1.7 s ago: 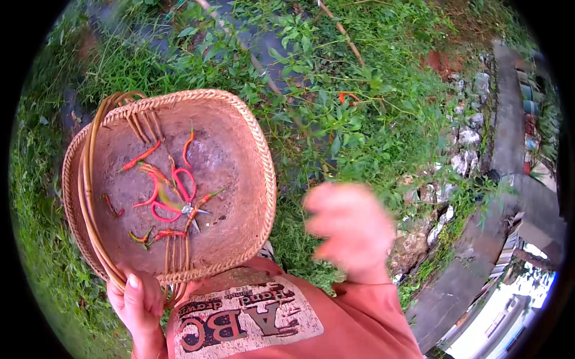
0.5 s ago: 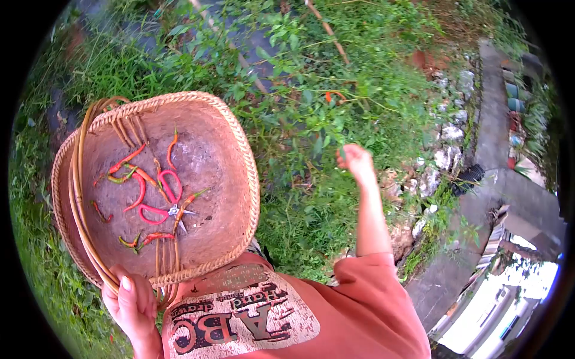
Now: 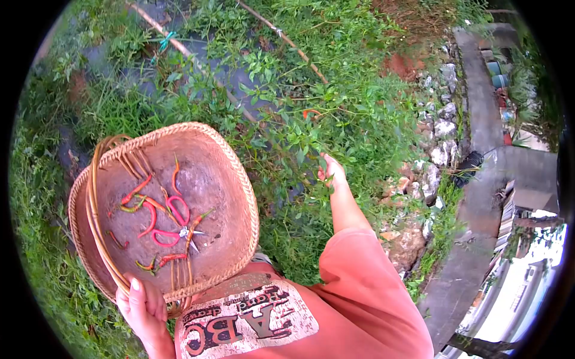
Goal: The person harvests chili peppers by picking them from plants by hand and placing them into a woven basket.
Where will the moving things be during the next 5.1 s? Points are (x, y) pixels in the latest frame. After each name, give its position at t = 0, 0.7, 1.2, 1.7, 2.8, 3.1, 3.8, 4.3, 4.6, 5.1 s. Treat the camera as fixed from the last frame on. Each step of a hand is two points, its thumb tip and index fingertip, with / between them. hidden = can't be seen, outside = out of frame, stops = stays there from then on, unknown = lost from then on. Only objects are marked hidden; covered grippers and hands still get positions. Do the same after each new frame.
woven basket: (164, 214) (181, 225) (176, 225) (74, 225) hidden hidden hidden hidden hidden hidden
left hand: (131, 280)/(139, 286) (135, 284)/(146, 298) (128, 298)/(138, 307) unknown
right hand: (326, 155)/(322, 156) (325, 140)/(323, 146) (321, 106)/(312, 108) (324, 108)/(316, 109) unknown

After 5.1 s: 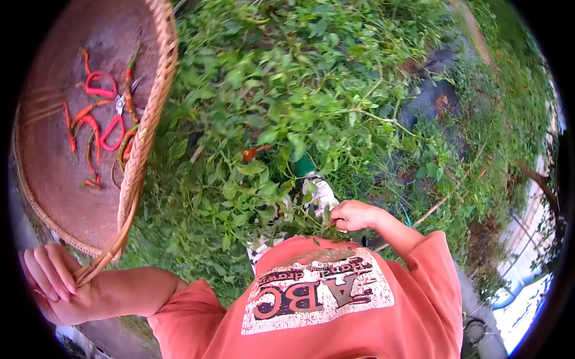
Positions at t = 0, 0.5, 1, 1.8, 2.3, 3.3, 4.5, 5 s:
woven basket: (94, 126) (119, 194) (104, 291) (153, 309) (182, 277) (168, 307) (178, 280) (179, 281)
right hand: (335, 226)/(334, 223) (340, 200)/(344, 194) (323, 200)/(328, 194) (166, 316)/(155, 315) (288, 101)/(285, 104) (303, 123)/(308, 116) (184, 134)/(182, 129) (170, 113)/(176, 102)

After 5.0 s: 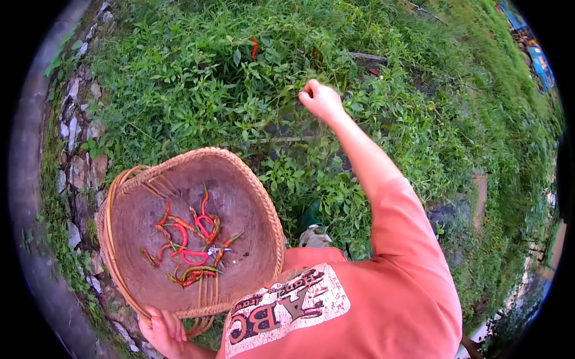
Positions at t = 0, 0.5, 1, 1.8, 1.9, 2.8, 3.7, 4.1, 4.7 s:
woven basket: (191, 233) (192, 234) (192, 235) (207, 228) (209, 230) (207, 236) (217, 257) (217, 231) (191, 255)
green and red chili pepper: hidden hidden hidden hidden hidden (347, 186) (247, 244) (197, 269) (197, 269)
right hand: (303, 95)/(310, 93) (319, 102)/(329, 105) (317, 105)/(323, 101) (328, 170)/(324, 161) (326, 171)/(322, 164) (357, 159)/(350, 161) (266, 280)/(253, 231) (204, 347)/(198, 330) (222, 343)/(214, 334)

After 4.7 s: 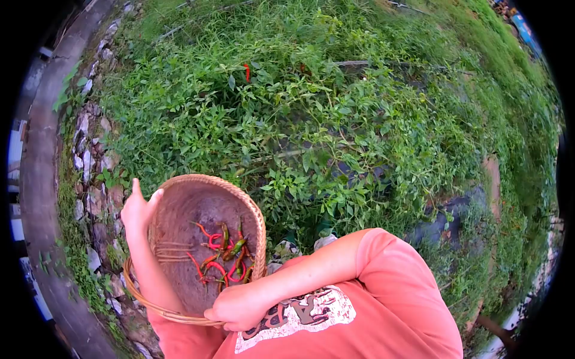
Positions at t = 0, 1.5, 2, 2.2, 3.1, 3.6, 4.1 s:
woven basket: (203, 247) (192, 290) (193, 290) (195, 295) (229, 260) (260, 226) (211, 275)
long grass stalk: hidden (266, 124) (269, 125) (271, 127) (450, 168) hidden hidden
left hand: (153, 195)/(135, 182) (148, 260)/(152, 260) (149, 261)/(153, 260) (150, 265)/(153, 264) (267, 171)/(260, 161) (262, 166)/(254, 158) (157, 235)/(159, 234)
right hand: (230, 328)/(223, 319) (282, 102)/(281, 110) (286, 110)/(283, 115) (289, 109)/(287, 113) (461, 172)/(461, 164) (481, 220)/(480, 215) (427, 151)/(422, 143)

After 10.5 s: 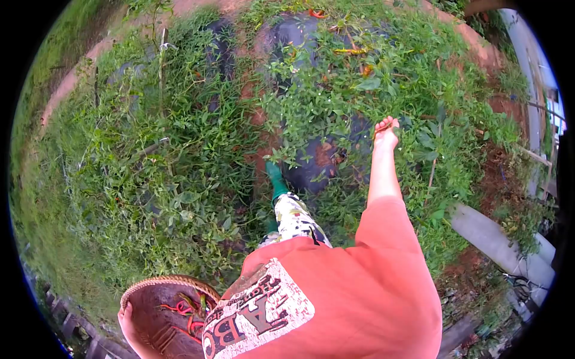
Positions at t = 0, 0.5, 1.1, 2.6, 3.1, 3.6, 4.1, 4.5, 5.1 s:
woven basket: hidden hidden (185, 321) (159, 307) (149, 305) (132, 290) (111, 256) (110, 232) (113, 228)
yellow-orange chili pepper: (367, 70) (367, 70) (367, 70) (371, 99) (370, 90) (384, 85) hidden hidden hidden
right hand: (395, 119)/(389, 118) (396, 115)/(387, 115) (169, 329)/(155, 317) (394, 59)/(380, 58) (368, 77)/(365, 80) (384, 79)/(384, 73) (76, 248)/(45, 204) (318, 85)/(318, 82) (307, 50)/(308, 46)

